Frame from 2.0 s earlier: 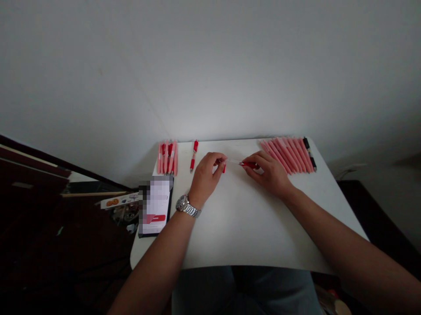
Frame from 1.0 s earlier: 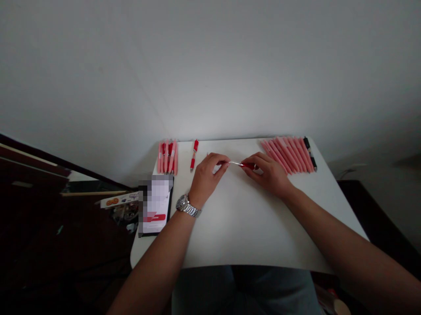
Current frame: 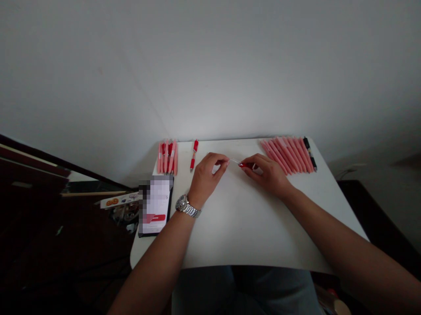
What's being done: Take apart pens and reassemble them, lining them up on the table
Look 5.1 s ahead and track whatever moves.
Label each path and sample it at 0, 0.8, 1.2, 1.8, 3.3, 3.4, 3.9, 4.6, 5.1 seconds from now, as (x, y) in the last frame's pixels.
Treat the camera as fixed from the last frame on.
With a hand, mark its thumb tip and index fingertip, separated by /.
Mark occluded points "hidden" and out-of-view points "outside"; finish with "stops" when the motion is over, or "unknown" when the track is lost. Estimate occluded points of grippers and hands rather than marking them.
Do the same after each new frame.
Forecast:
small red pen plunger: (224, 167) (224, 167) (224, 167) (228, 169) (228, 161) (228, 162) (229, 162) (233, 163) (237, 162)

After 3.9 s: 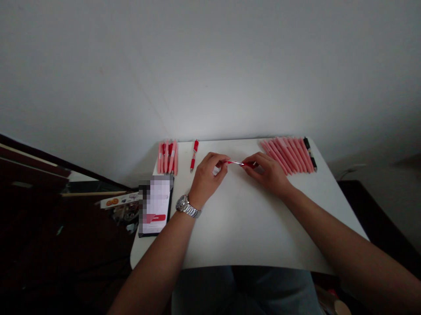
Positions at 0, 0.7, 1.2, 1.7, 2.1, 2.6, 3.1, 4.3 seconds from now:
left hand: (225, 165)/(230, 161) (228, 165)/(230, 163) (228, 165)/(230, 162) (225, 162)/(227, 161) (219, 159)/(221, 158) (206, 159)/(210, 156) (206, 161)/(205, 161) (206, 164)/(203, 165)

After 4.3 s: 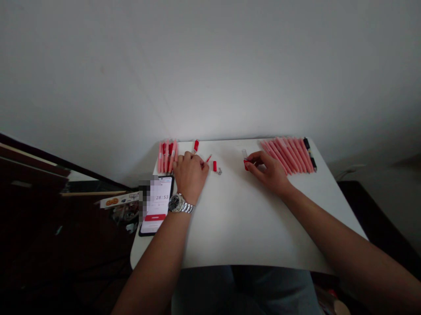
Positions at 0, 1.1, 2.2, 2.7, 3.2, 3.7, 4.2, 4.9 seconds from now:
red ink refill: (209, 159) (207, 151) (220, 156) (223, 157) (227, 160) stops
left hand: (205, 163)/(203, 164) (207, 158)/(207, 156) (217, 153)/(211, 153) (218, 153)/(214, 154) (225, 157)/(226, 158) stops

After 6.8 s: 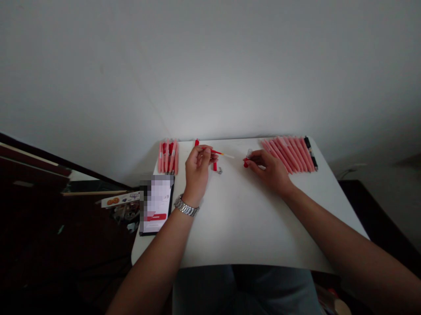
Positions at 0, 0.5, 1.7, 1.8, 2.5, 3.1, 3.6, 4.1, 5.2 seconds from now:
red ink refill: (220, 153) (221, 153) (228, 158) (230, 158) (231, 159) (232, 157) (235, 152) stops
left hand: (209, 150)/(211, 151) (211, 150)/(213, 151) (222, 155)/(223, 154) (223, 156)/(224, 155) (227, 159)/(228, 156) (225, 157)/(227, 153) (211, 152)/(214, 151) (204, 159)/(207, 153) (207, 162)/(205, 162)
right hand: (247, 163)/(248, 159) (249, 161)/(250, 158) (245, 166)/(244, 164) (245, 166)/(244, 164) (245, 168)/(242, 165) (246, 166)/(244, 164) stops

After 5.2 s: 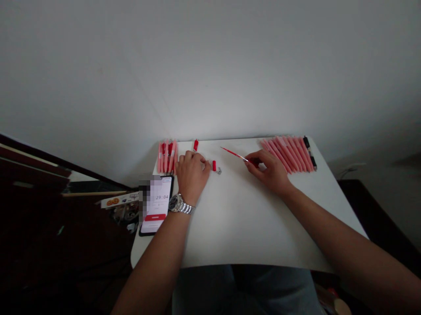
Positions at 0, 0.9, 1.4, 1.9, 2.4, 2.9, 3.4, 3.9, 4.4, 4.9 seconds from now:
clear pen lower barrel: (203, 164) (206, 154) (208, 155) (210, 155) (211, 155) (215, 156) (216, 156) (221, 158) (225, 159) (227, 159)
left hand: (206, 162)/(204, 162) (210, 151)/(208, 148) (204, 149)/(201, 151) (205, 149)/(203, 151) (206, 150)/(204, 150) (212, 151)/(208, 152) (213, 152)/(210, 152) (222, 156)/(217, 156) (226, 159)/(227, 157) (226, 159)/(229, 155)

